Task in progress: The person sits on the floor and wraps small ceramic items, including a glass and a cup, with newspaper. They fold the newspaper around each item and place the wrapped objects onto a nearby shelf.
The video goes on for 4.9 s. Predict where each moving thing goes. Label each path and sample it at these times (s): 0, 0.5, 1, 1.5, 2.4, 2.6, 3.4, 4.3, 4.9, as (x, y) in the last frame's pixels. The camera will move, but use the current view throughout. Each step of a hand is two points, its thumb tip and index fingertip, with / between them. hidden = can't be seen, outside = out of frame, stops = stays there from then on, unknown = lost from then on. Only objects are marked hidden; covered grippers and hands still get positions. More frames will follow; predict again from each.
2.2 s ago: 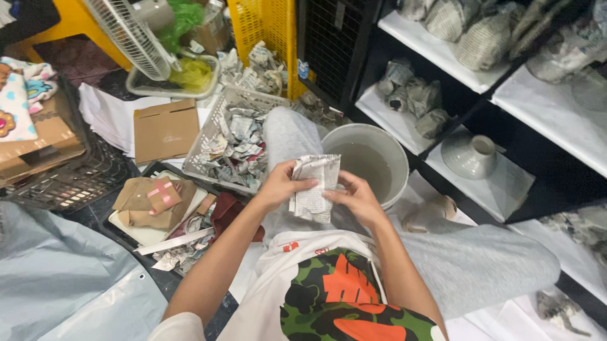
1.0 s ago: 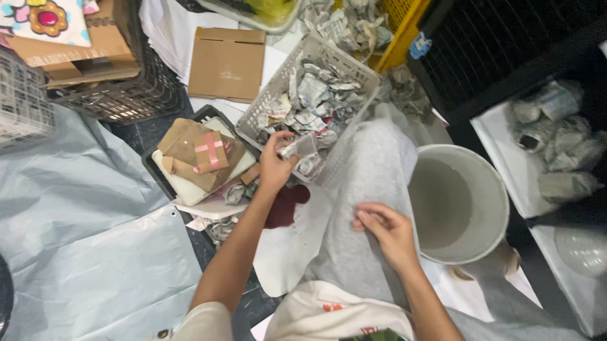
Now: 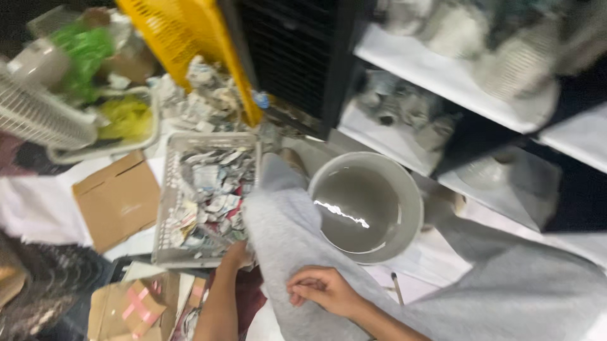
newspaper wrapping with blue lettering: hidden hidden hidden hidden outside outside (394, 263) (400, 266) (421, 252)
left hand: (254, 250)/(248, 238) (242, 222)/(237, 212) (363, 247)/(359, 226) (404, 298)/(406, 281) (412, 299)/(409, 282) (432, 304)/(428, 287) (383, 259)/(390, 255) (381, 262)/(386, 261) (426, 307)/(421, 287)
right hand: (297, 292)/(289, 289) (389, 268)/(382, 261) outside outside outside outside (404, 265)/(387, 260) (405, 268)/(399, 247) (426, 240)/(413, 235)

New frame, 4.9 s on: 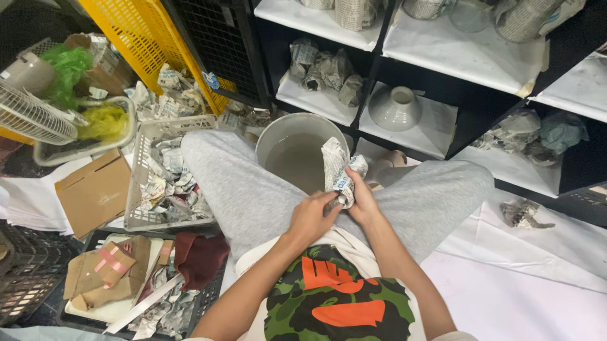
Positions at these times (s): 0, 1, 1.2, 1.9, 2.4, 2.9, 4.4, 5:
left hand: (340, 208)/(337, 195) (332, 208)/(314, 177) (315, 191)/(310, 179) (331, 193)/(331, 192) (315, 190)/(316, 194) (319, 186)/(325, 184) (351, 198)/(346, 171) (350, 199)/(354, 183)
right hand: (348, 168)/(340, 168) (358, 166)/(351, 163) (361, 166)/(349, 163) (350, 166)/(351, 160) (358, 164)/(355, 160) (358, 165)/(354, 160) (351, 170)/(349, 160) (365, 168)/(337, 168)

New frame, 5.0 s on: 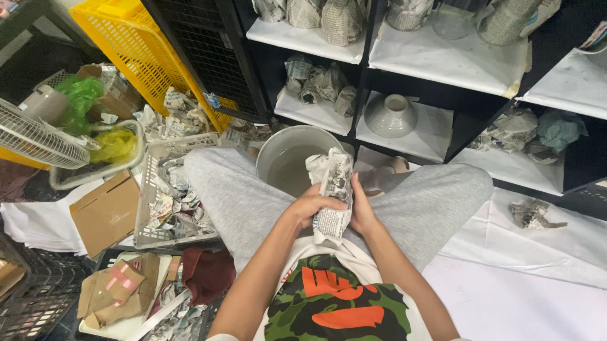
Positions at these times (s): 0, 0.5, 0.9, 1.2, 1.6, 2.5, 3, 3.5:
newspaper wrapping with blue lettering: (332, 193) (331, 197) (330, 202) (341, 198) (377, 215) (474, 216) (526, 131) (529, 132)
small clear drinking glass: hidden hidden hidden hidden (335, 192) (508, 179) (601, 76) (592, 96)
left hand: (343, 207)/(348, 191) (330, 187)/(341, 187) (333, 198)/(333, 181) (325, 186)/(333, 181) (333, 209)/(338, 175) (506, 192)/(544, 135) (396, 232)/(408, 200) (358, 237)/(362, 212)
right hand: (357, 176)/(331, 177) (349, 178)/(338, 174) (347, 178)/(342, 174) (360, 177)/(356, 172) (403, 197)/(405, 177) (486, 187)/(517, 169) (562, 94)/(597, 83) (574, 98)/outside

